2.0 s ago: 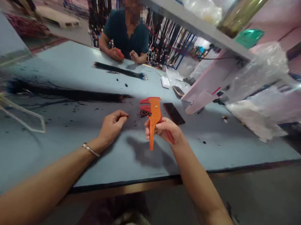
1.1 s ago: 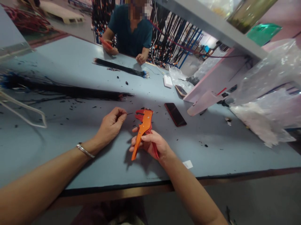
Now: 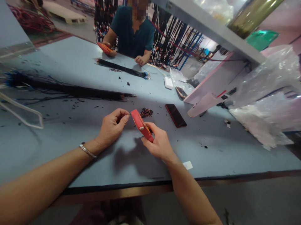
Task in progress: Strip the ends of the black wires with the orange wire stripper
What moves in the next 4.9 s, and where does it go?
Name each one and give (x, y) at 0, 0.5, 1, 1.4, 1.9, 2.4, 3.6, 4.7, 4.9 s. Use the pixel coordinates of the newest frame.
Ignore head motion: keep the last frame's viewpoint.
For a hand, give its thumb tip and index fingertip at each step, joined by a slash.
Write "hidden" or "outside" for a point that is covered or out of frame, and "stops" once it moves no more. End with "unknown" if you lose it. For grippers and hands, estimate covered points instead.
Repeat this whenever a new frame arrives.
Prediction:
orange and red wire stripper: (143, 128) (140, 132) (148, 127) (146, 127) (147, 128) (147, 128) (145, 127) (135, 138) (134, 142)
short black wire: (129, 114) (131, 115) (131, 115) (132, 116) (132, 117) (132, 117) (130, 116) (123, 109) (133, 118)
left hand: (129, 116)/(129, 118) (131, 116)/(130, 118) (130, 116)/(129, 118) (132, 117)/(131, 119) (132, 117)/(132, 119) (132, 116)/(132, 119) (131, 116)/(129, 119) (123, 110)/(122, 112) (130, 119)/(130, 120)
right hand: (145, 139)/(141, 127) (143, 136)/(143, 126) (147, 139)/(138, 137) (144, 141)/(137, 138) (142, 136)/(140, 140) (141, 134)/(142, 142) (135, 134)/(141, 143) (136, 145)/(142, 135) (140, 134)/(142, 132)

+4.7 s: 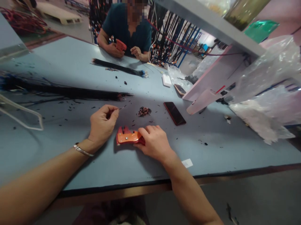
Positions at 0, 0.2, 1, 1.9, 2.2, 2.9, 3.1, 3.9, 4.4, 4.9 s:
orange and red wire stripper: (133, 137) (131, 142) (135, 141) (135, 141) (132, 141) (149, 122) (142, 124) (143, 123) (143, 123) (132, 130)
short black wire: (119, 109) (129, 117) (136, 126) (129, 118) (125, 114) (120, 110) (122, 111) (129, 118) (129, 118) hidden
left hand: (119, 110)/(118, 112) (127, 119)/(127, 120) (133, 127)/(134, 128) (127, 120)/(128, 120) (123, 116)/(124, 117) (119, 112)/(119, 113) (120, 113)/(121, 115) (128, 119)/(127, 120) (127, 120)/(126, 122) (129, 121)/(128, 120)
right hand: (134, 145)/(140, 135) (138, 134)/(139, 131) (147, 123)/(143, 126) (151, 121)/(148, 120) (138, 155)/(136, 135) (156, 135)/(146, 124) (148, 139)/(134, 128) (138, 143)/(132, 125) (137, 139)/(134, 123) (139, 138)/(137, 123)

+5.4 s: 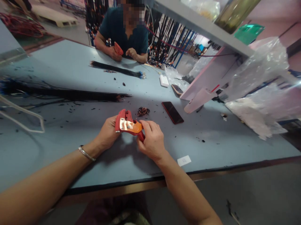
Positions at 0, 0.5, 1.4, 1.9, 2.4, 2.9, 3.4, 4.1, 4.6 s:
orange and red wire stripper: (134, 128) (135, 126) (135, 125) (135, 124) (153, 117) (142, 124) (140, 125) stops
left hand: (133, 123)/(132, 124) (136, 126)/(135, 124) (135, 124)/(135, 123) (137, 122)/(135, 123) (126, 117)/(126, 118) (124, 114)/(126, 114) (123, 114)/(126, 114) (126, 116)/(127, 118) (126, 116)/(128, 118)
right hand: (141, 135)/(139, 121) (141, 135)/(140, 124) (139, 132)/(140, 128) (139, 132)/(140, 129) (150, 127)/(143, 122) (141, 136)/(135, 133) (139, 138)/(133, 135) (137, 138)/(133, 138) (138, 136)/(135, 139)

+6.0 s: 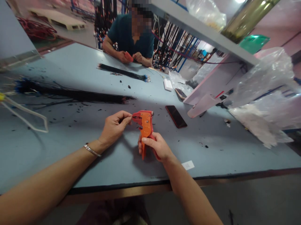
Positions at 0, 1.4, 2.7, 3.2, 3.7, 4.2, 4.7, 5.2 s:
orange and red wire stripper: (147, 128) (147, 127) (145, 128) (144, 129) (144, 127) (138, 135) (133, 140) (151, 124)
short black wire: (133, 117) (133, 116) (132, 116) (132, 116) (132, 115) (125, 109) (131, 114) (129, 112)
left hand: (132, 117)/(132, 119) (131, 116)/(133, 119) (131, 116)/(131, 120) (131, 116)/(131, 120) (130, 116)/(130, 119) (123, 111)/(124, 114) (128, 115)/(130, 117) (127, 113)/(128, 115)
right hand: (141, 139)/(141, 143) (142, 138)/(140, 141) (138, 138)/(140, 146) (136, 137)/(140, 147) (139, 138)/(137, 139) (141, 142)/(142, 132) (135, 147)/(138, 136) (151, 132)/(144, 130)

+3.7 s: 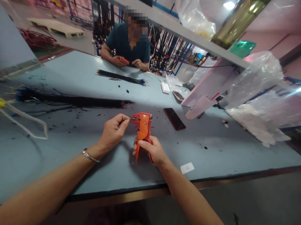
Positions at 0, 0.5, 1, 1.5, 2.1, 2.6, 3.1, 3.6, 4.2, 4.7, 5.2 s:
orange and red wire stripper: (143, 131) (137, 138) (132, 144) (149, 128) (148, 127) (140, 130) (137, 131) (140, 127) (142, 124) stops
short black wire: (131, 119) (124, 114) (130, 118) (128, 117) (132, 121) hidden hidden hidden (135, 127) (137, 125) (138, 124)
left hand: (129, 120)/(129, 123) (122, 115)/(123, 118) (128, 119)/(129, 121) (126, 118)/(127, 119) (129, 123)/(130, 126) (132, 123)/(133, 126) (137, 130)/(135, 128) (141, 127)/(138, 129) (136, 124)/(132, 130) (139, 123)/(137, 128) (140, 123)/(138, 128)
right hand: (138, 142)/(137, 143) (141, 146)/(142, 135) (134, 151)/(138, 140) (151, 135)/(144, 134) (144, 146)/(138, 131) (145, 141)/(140, 126) (145, 137)/(141, 123) (144, 136)/(140, 126) (140, 136)/(137, 133) (139, 132)/(139, 131) (140, 130)/(142, 130)

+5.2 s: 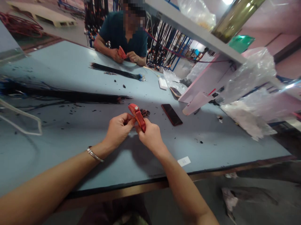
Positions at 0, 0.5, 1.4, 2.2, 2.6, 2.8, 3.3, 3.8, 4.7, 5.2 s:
orange and red wire stripper: (139, 119) (140, 117) (161, 119) (152, 121) (151, 122) (152, 122) (153, 121) stops
short black wire: (135, 120) (135, 120) (130, 117) (134, 118) (133, 118) (132, 116) (137, 122) (141, 129) stops
left hand: (138, 118)/(135, 124) (137, 118)/(136, 123) (127, 118)/(127, 120) (130, 120)/(133, 119) (129, 118)/(132, 119) (128, 117)/(131, 118) (133, 123)/(135, 123) (137, 129)/(138, 129) (137, 132)/(140, 133) (136, 129)/(137, 131)
right hand: (138, 126)/(139, 126) (139, 125)/(140, 124) (160, 125)/(156, 115) (148, 132)/(142, 121) (147, 132)/(144, 124) (148, 132)/(144, 123) (144, 132)/(143, 122) (143, 129)/(147, 122) (144, 130)/(147, 124) (144, 130)/(147, 125)

